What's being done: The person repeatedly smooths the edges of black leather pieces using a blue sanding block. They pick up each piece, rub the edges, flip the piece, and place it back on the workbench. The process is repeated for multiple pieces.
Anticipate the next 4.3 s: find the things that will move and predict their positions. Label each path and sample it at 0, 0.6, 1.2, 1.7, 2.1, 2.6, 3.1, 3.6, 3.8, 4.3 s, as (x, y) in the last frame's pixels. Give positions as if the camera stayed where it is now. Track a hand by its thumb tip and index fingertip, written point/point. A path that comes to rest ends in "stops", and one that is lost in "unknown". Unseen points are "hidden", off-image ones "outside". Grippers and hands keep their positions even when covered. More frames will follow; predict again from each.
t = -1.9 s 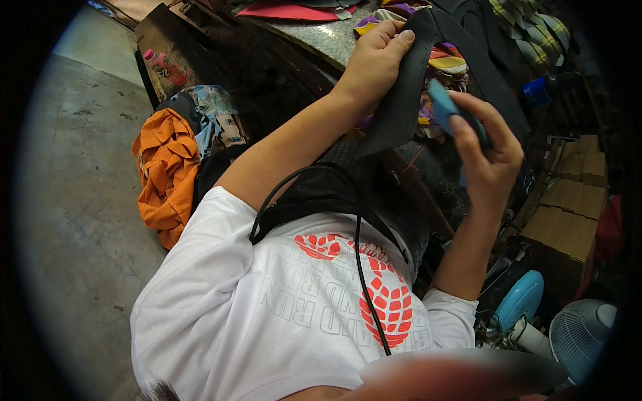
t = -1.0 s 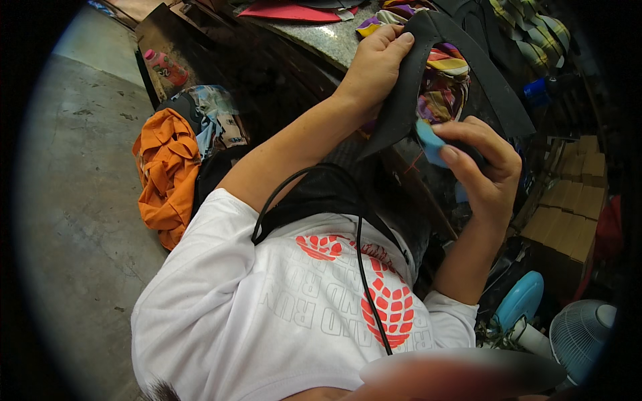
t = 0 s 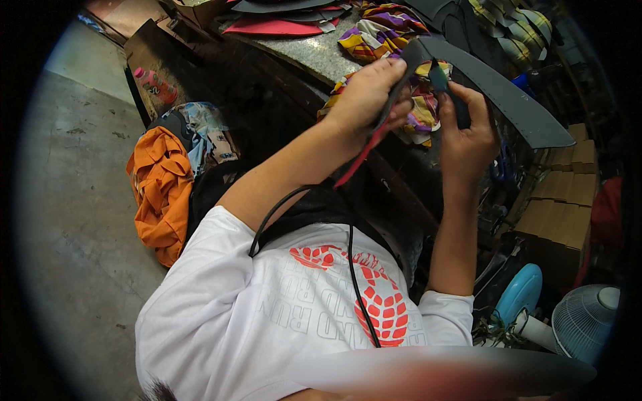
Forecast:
blue sanding sponge strip: (449, 96) (476, 145) (480, 154) (485, 160) (477, 146) (401, 100) (407, 147) (423, 146) (426, 146) (429, 146)
black U-shaped leather piece with red lining: (425, 50) (393, 49) (429, 96) (366, 41) (366, 42) (377, 66) (363, 36) outside outside outside
left hand: (402, 55)/(405, 70) (397, 91)/(408, 88) (420, 107)/(437, 108) (358, 16)/(361, 12) (353, 60)/(341, 32) (363, 69)/(361, 42) (348, 48)/(343, 23) unknown
right hand: (445, 95)/(453, 86) (469, 143)/(485, 131) (477, 152)/(495, 146) (486, 160)/(502, 146) (479, 137)/(496, 128) (406, 60)/(411, 50) (424, 123)/(437, 104) (437, 127)/(452, 115) (442, 127)/(456, 114) (442, 126)/(458, 114)

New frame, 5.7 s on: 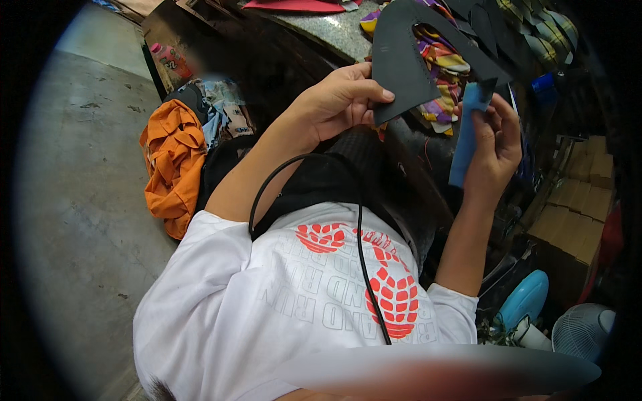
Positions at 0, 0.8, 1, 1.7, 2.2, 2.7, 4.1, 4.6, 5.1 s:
blue sanding sponge strip: (468, 132) (444, 146) (434, 143) (519, 147) (499, 153) (534, 149) (531, 99) (512, 113) (507, 120)
black U-shaped leather piece with red lining: (399, 40) (410, 52) (411, 50) (414, 56) (412, 94) (405, 82) (413, 72) (408, 73) (405, 74)
left hand: (391, 88)/(399, 73) (410, 97)/(417, 93) (410, 95)/(416, 91) (397, 112)/(389, 114) (469, 38)/(465, 23) (468, 37)/(464, 19) (479, 36)/(477, 47) (477, 36)/(478, 44) (474, 30)/(475, 39)
right hand: (474, 111)/(483, 92) (437, 144)/(444, 126) (441, 146)/(444, 130) (515, 148)/(521, 131) (504, 158)/(506, 145) (531, 153)/(537, 136) (527, 93)/(533, 82) (511, 108)/(517, 94) (504, 122)/(512, 106)

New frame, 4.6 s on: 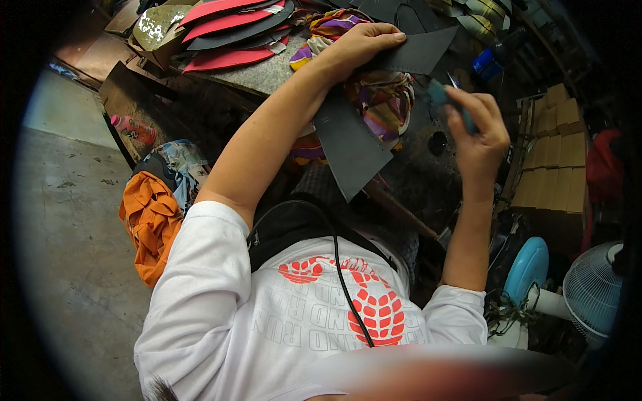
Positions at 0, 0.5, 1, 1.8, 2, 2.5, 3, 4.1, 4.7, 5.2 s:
blue sanding sponge strip: (452, 106) (449, 115) (477, 138) (408, 87) (429, 65) (424, 82) (410, 116) (426, 103) (418, 109) (385, 150)
black U-shaped leather piece with red lining: (346, 98) (344, 99) (286, 78) (333, 146) (331, 171) (337, 176) (341, 176) (346, 173) (343, 170) (348, 150)
left hand: (404, 39)/(407, 46) (400, 34)/(404, 42) outside (331, 66)/(342, 92) (345, 73)/(343, 103) (352, 78)/(368, 99) (358, 74)/(364, 98) (364, 86)/(364, 109) (367, 85)/(372, 105) (372, 66)/(384, 71)
right hand: (450, 102)/(452, 86) (448, 117)/(450, 100) (478, 127)/(486, 107) (410, 89)/(412, 71) (423, 72)/(430, 53) (419, 82)/(424, 61) (405, 114)/(404, 95) (420, 107)/(421, 87) (410, 108)/(414, 91) (384, 149)/(376, 129)

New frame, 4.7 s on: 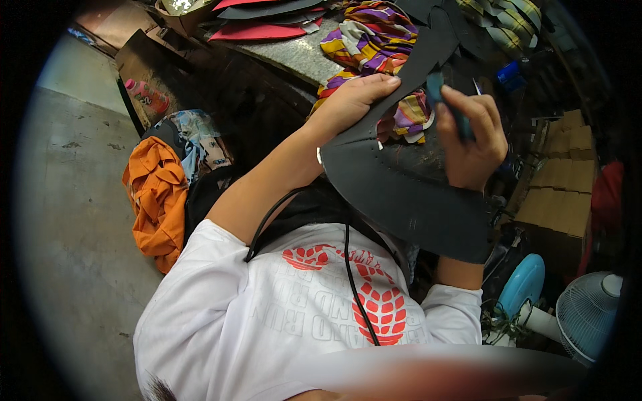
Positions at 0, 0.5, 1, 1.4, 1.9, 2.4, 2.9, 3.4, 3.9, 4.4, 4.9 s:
blue sanding sponge strip: (447, 105) (406, 141) (422, 120) (417, 128) (445, 62) (449, 75) stops
black U-shaped leather piece with red lining: (363, 155) (369, 137) (373, 127) (376, 117) (329, 87) (319, 68) (323, 73) (320, 67) (364, 111) (376, 121) (376, 125)
scissors with dark blue handles: (478, 89) (478, 89) (478, 89) (478, 89) (485, 114) (489, 127) (494, 132) (421, 214) (391, 193) (395, 198) (399, 201)
left hand: (398, 76)/(400, 96) (404, 58)/(415, 65) (416, 43)/(427, 47) (414, 30)/(424, 38) outside/(368, 20) (321, 5)/(336, 12) (302, 70)/(297, 57) (306, 71)/(312, 65) (342, 103)/(349, 91) (354, 109)/(360, 97) (358, 115)/(364, 103)
right hand: (438, 104)/(446, 87) (408, 140)/(405, 118) (417, 129)/(417, 106) (412, 129)/(413, 110) (446, 67)/(448, 46) (497, 140)/(507, 129) (499, 156)/(504, 148) (423, 261)/(424, 230) (411, 223)/(381, 209) (398, 226)/(387, 216) (398, 226)/(389, 220)

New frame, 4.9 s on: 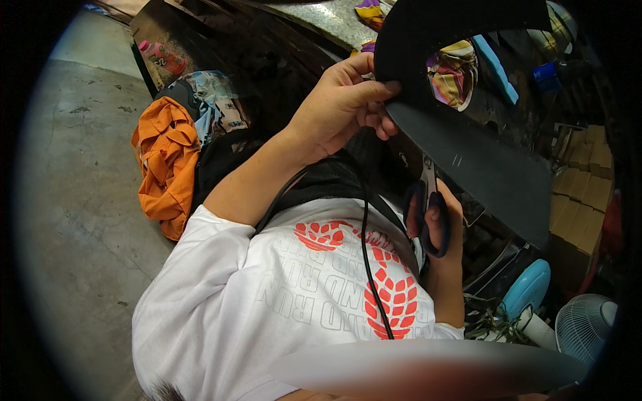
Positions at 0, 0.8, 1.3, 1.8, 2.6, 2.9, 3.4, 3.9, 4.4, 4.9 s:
blue sanding sponge strip: (497, 69) (497, 69) (492, 39) (425, 51) (445, 68) (460, 72) (444, 78) (466, 93) (505, 130) (529, 165)
black U-shaped leather piece with red lining: (413, 98) (375, 47) (386, 41) (404, 53) (413, 57) (413, 62) (417, 65) (425, 66) (424, 61) (406, 59)
scissors with dark blue handles: (428, 182) (526, 140) (528, 148) (531, 166) stops
left hand: (396, 85)/(402, 73) (352, 33)/(367, 31) (366, 28)/(378, 25) (391, 36)/(403, 33) (399, 37)/(412, 33) (406, 43)/(419, 44) (411, 44)/(423, 46) (421, 46)/(436, 49) (416, 40)/(429, 40) (400, 31)/(412, 43)
right hand: (425, 209)/(413, 202) (531, 144)/(539, 147) (491, 50)/(495, 36) (441, 86)/(438, 53) (447, 103)/(451, 70) (462, 98)/(465, 72) (454, 109)/(453, 80) (464, 109)/(467, 80) (494, 135)/(502, 109) (512, 146)/(512, 133)

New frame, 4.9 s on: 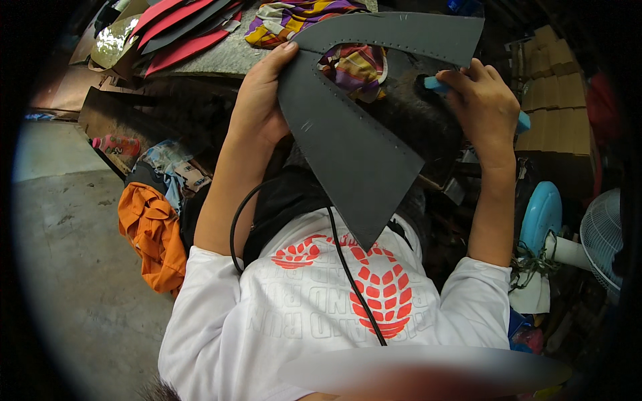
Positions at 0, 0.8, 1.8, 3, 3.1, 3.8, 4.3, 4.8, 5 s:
blue sanding sponge strip: (471, 100) (391, 80) outside (426, 16) (427, 21) (352, 44) (349, 42) (340, 27) (335, 44)
black U-shaped leather piece with red lining: (306, 60) (328, 51) (290, 33) (285, 30) (283, 29) (270, 6) outside outside (281, 1)
left hand: (287, 39)/(305, 43) (317, 32)/(335, 35) (275, 44)/(266, 27) (269, 71)/(283, 66) (267, 69)/(282, 63) (263, 68)/(277, 52) (267, 59)/(284, 48) (275, 64)/(290, 57) (272, 60)/(291, 49)
right hand: (455, 89)/(447, 76) (395, 87)/(386, 57) outside (410, 10)/outside (410, 10)/outside (345, 26)/(337, 23) (346, 30)/(336, 22) (340, 24)/(336, 10) (341, 39)/(333, 24)

